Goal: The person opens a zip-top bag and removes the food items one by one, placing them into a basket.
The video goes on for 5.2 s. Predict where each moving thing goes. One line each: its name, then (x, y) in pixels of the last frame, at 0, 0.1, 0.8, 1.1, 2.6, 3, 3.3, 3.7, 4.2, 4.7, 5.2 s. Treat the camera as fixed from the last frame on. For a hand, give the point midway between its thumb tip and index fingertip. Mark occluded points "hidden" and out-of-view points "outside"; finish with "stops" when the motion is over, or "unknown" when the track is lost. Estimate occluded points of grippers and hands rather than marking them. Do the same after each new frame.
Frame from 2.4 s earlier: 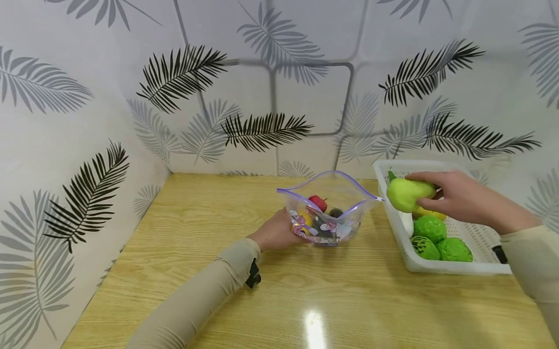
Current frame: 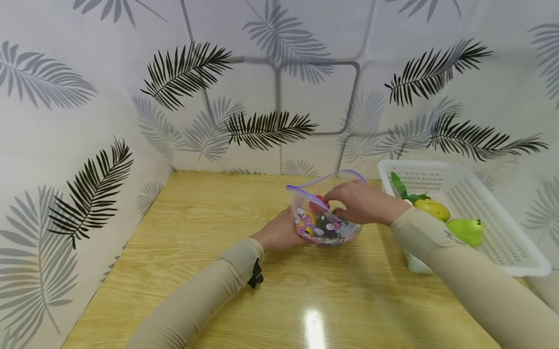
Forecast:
slender dark eggplant: hidden hidden hidden hidden (339, 204) (372, 192) (417, 181) (410, 201) (397, 196) stops
right hand: (325, 207) (325, 208) (327, 209) (329, 216) (335, 204) (376, 182) (418, 175) (406, 196) (399, 214) (347, 200) (327, 218)

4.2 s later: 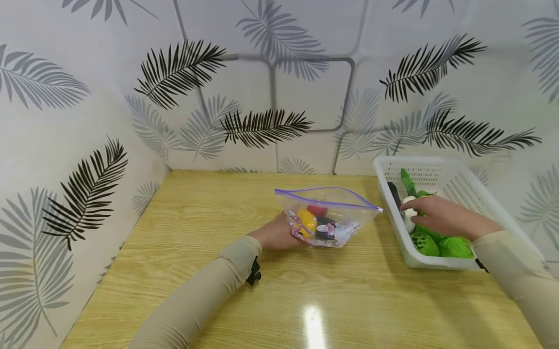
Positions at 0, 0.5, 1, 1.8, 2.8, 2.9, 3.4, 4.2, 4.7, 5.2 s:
round red fruit: (317, 210) (317, 210) (317, 210) (317, 206) (319, 209) (319, 208) (323, 209) (355, 194) (432, 195) (430, 202)
right hand: (395, 210) (343, 197) (324, 215) (315, 207) (316, 209) (317, 210) (317, 204) (352, 194) (421, 192) (427, 196)

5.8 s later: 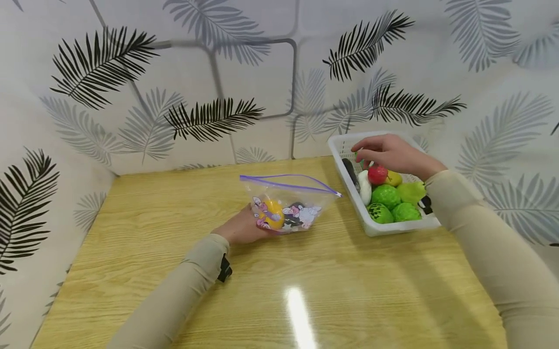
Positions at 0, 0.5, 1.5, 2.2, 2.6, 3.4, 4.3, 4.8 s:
dark avocado: (293, 215) (293, 215) (293, 215) (293, 215) (291, 213) (291, 207) (345, 148) (361, 156)
right hand: (350, 155) (310, 168) (280, 182) (284, 202) (287, 208) (293, 208) (338, 147) (355, 155)

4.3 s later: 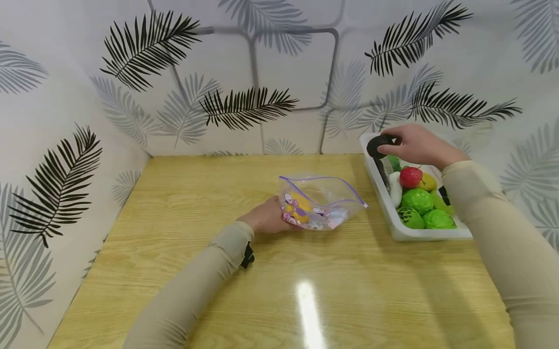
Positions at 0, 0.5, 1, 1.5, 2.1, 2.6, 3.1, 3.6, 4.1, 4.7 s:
dark avocado: (380, 146) (394, 157) (393, 163) stops
yellow bell pepper: (298, 208) (298, 208) (298, 208) (298, 208) (298, 208) (301, 209) (301, 207) (307, 203) (349, 171) (410, 153)
right hand: (372, 145) (387, 156) (383, 158) (334, 174) (309, 196) (301, 202) (292, 204) (304, 199) (346, 171) (400, 153)

